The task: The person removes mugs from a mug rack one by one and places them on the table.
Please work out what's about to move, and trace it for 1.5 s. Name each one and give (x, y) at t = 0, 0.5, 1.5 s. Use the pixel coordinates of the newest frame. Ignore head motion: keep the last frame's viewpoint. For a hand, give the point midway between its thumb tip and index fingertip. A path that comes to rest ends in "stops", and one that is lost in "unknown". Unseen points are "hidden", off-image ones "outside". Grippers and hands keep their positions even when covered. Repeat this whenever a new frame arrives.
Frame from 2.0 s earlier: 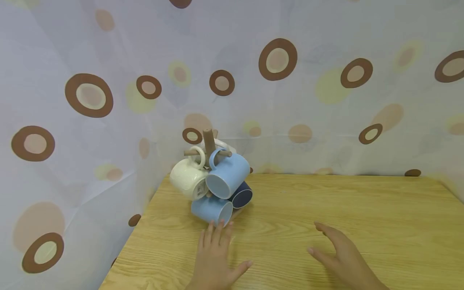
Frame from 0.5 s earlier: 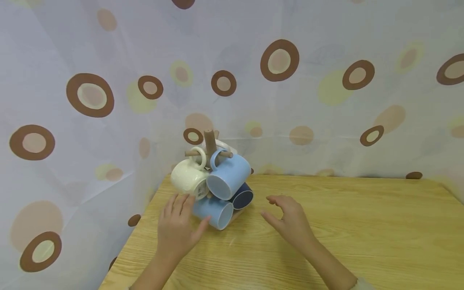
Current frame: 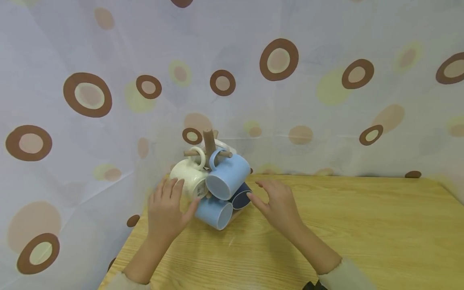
left hand: (198, 187) (195, 162) (196, 153)
right hand: (256, 188) (244, 165) (233, 154)

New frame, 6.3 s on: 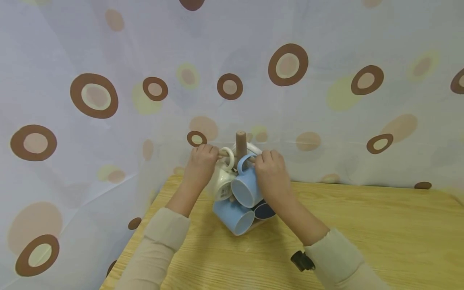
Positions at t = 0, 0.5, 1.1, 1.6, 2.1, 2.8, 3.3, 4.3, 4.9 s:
wooden mug rack with hanging mugs: (241, 186) (242, 186) (242, 187) (246, 187) (248, 187) (253, 185) (257, 184) stops
light blue mug with white interior: (249, 187) (248, 188) (248, 187) (254, 187) (259, 186) (272, 182) (276, 180) stops
left hand: (224, 155) (226, 155) (226, 154) (229, 156) (232, 156) (238, 158) (241, 160) stops
right hand: (262, 162) (263, 163) (262, 162) (267, 160) (272, 161) (281, 156) (284, 154) (285, 154) (289, 158)

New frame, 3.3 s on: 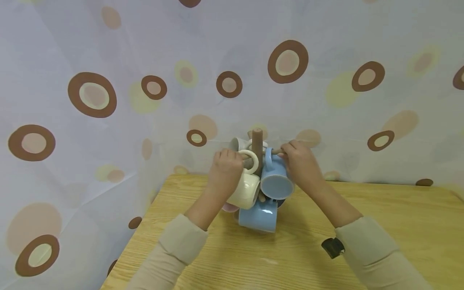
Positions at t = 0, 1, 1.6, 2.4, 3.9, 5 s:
wooden mug rack with hanging mugs: (257, 183) (258, 183) (260, 184) (264, 187) (268, 188) (281, 190)
light blue mug with white interior: (276, 179) (278, 179) (278, 181) (276, 189) (274, 193) (299, 189)
left hand: (240, 159) (241, 159) (242, 157) (245, 154) (250, 153) (263, 161)
right hand: (284, 152) (285, 153) (289, 157) (290, 165) (290, 168) (312, 163)

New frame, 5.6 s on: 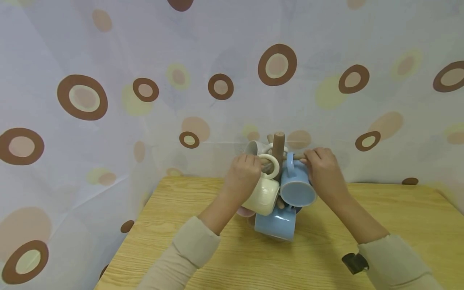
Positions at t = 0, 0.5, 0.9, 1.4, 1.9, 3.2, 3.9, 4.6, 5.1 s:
wooden mug rack with hanging mugs: (276, 188) (277, 187) (277, 187) (279, 188) (285, 189) (294, 188) (297, 187) stops
light blue mug with white interior: (297, 184) (298, 184) (298, 184) (299, 187) (300, 191) (312, 191) (319, 186) stops
left hand: (263, 162) (263, 162) (264, 161) (266, 160) (268, 157) (277, 158) (285, 160) stops
right hand: (306, 158) (306, 159) (306, 159) (310, 163) (314, 167) (325, 165) (329, 161) (330, 161) (338, 171)

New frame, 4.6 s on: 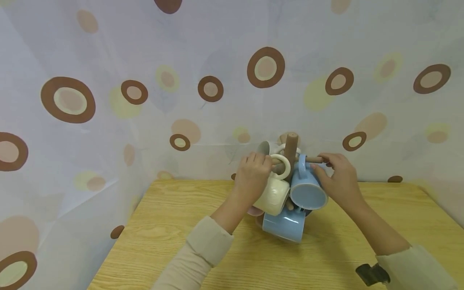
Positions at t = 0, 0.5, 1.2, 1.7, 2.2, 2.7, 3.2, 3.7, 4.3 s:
light blue mug with white interior: (308, 187) (308, 187) (309, 187) (309, 187) (313, 185) (319, 185) (326, 186) (329, 197) (325, 211)
right hand: (318, 161) (326, 171) (316, 173) (316, 174) (322, 172) (329, 173) (338, 176) (338, 187) (335, 199)

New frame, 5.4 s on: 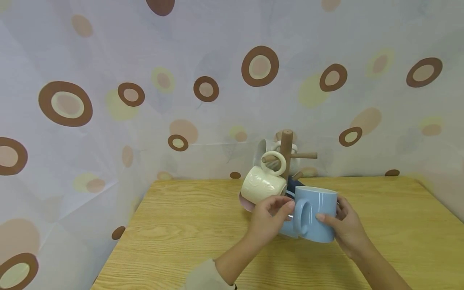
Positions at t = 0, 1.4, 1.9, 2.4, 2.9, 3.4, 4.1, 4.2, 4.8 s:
light blue mug with white interior: (316, 214) (308, 222) (306, 228) (302, 229) (293, 232) (281, 239) (258, 246) (254, 248) (227, 240)
left hand: (296, 200) (301, 216) (304, 225) (301, 231) (295, 240) (283, 252) (261, 260) (257, 261) (232, 249)
right hand: (323, 200) (316, 209) (314, 214) (310, 217) (302, 219) (307, 202) (316, 153) stops

